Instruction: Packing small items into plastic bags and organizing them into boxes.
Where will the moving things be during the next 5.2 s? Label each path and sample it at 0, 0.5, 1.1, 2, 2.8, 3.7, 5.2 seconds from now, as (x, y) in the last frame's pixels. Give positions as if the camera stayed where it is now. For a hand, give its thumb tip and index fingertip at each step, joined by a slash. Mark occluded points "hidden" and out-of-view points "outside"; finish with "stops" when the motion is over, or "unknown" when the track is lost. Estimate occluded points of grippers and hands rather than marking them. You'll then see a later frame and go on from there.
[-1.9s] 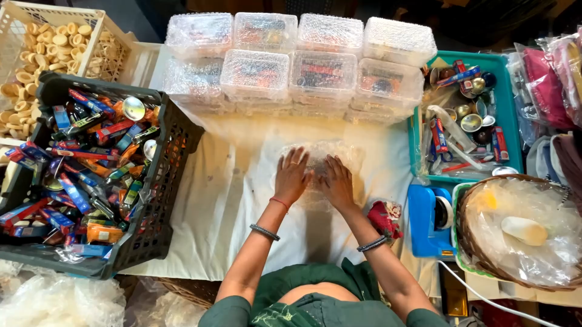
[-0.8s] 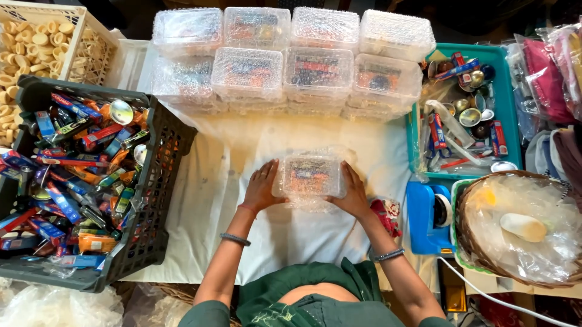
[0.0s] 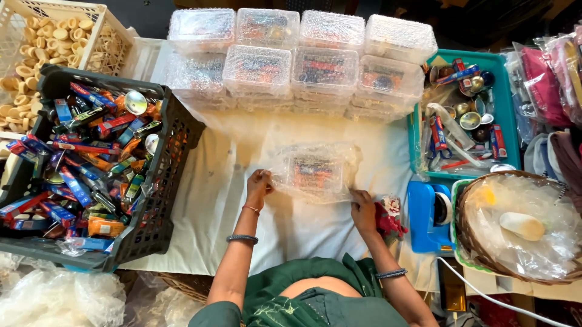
left hand: (269, 171)/(269, 174) (277, 189)/(266, 175) (277, 195)/(265, 177) (305, 197)/(310, 153) (302, 194)/(297, 145) (295, 192)/(293, 144) (276, 181)/(281, 187)
right hand: (354, 203)/(350, 190) (330, 207)/(339, 184) (307, 184)/(318, 159) (323, 181)/(341, 153) (327, 196)/(344, 154) (329, 195)/(347, 155) (354, 197)/(354, 196)

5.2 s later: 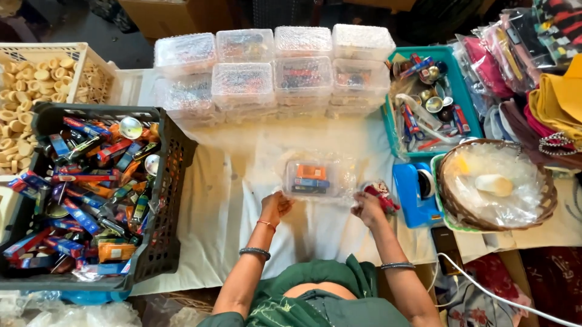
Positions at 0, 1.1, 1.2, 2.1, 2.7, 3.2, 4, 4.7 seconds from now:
left hand: (281, 191)/(286, 196) (304, 208)/(304, 201) (312, 218)/(315, 202) (323, 206)/(329, 186) (326, 204)/(331, 188) (325, 194)/(325, 173) (332, 181)/(332, 162) (330, 180)/(330, 163)
right hand: (356, 196)/(355, 194) (325, 187)/(329, 181) (324, 185)/(329, 180) (350, 161)/(357, 151) (333, 161)/(331, 160) (332, 171)/(329, 166) (354, 170)/(356, 159) (352, 175)/(358, 162)

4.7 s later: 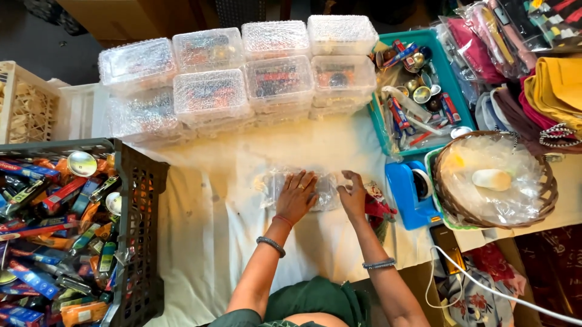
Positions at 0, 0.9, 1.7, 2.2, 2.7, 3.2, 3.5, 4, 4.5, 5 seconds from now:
right hand: (339, 186)/(344, 172) (320, 198)/(319, 184) (349, 212)/(352, 204) (338, 192)/(338, 187) (339, 202)/(344, 184) (328, 183)/(329, 180) (321, 192)/(321, 187) (348, 208)/(350, 196) (332, 200)/(331, 193) (337, 210)/(326, 192)

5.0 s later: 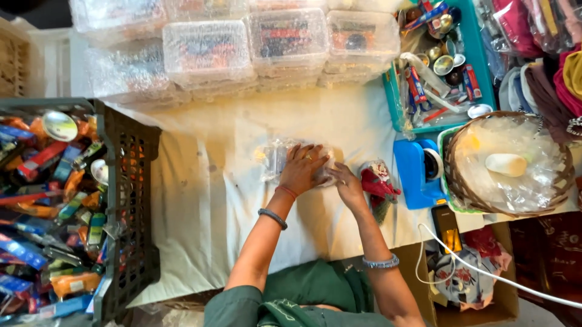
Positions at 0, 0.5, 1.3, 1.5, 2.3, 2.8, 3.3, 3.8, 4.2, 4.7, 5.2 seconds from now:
right hand: (339, 186)/(329, 167) (340, 176)/(344, 162) (329, 171)/(327, 162) (329, 169)/(327, 161) (333, 167)/(335, 158) (338, 169)/(339, 161) (336, 172)/(331, 163) (354, 191)/(350, 179) (426, 214)/(426, 207) (446, 197)/(446, 194) (442, 196)/(443, 195)

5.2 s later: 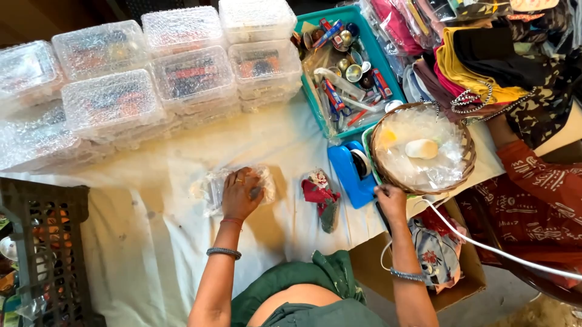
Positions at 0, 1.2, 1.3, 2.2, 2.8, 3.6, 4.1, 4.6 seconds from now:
right hand: (375, 188)/(377, 187) (379, 205)/(381, 204) (378, 205)/(378, 207) (379, 206)/(384, 207) (288, 186)/(289, 187) (271, 186)/(273, 185) (267, 183)/(260, 182) (280, 175)/(278, 170)

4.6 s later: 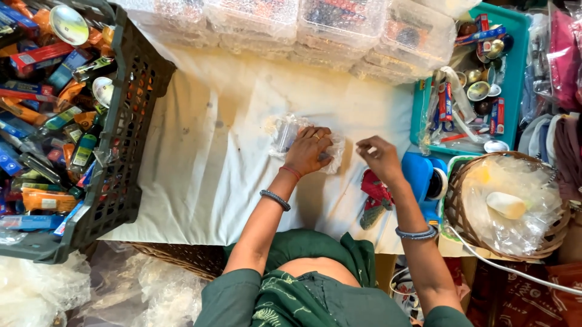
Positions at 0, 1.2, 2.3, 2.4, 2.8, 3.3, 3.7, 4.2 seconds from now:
left hand: (330, 159)/(328, 147) (330, 157)/(328, 144) (330, 156)/(327, 144) (329, 157)/(326, 145) (328, 155)/(326, 144) (330, 158)/(327, 148) (332, 155)/(329, 137) (325, 160)/(325, 123)
right hand: (357, 150)/(358, 144) (334, 151)/(336, 146) (338, 178)/(339, 176) (331, 180)/(334, 179) (333, 176)/(338, 177) (338, 162)/(341, 149) (339, 154)/(335, 136) (337, 155)/(333, 138)

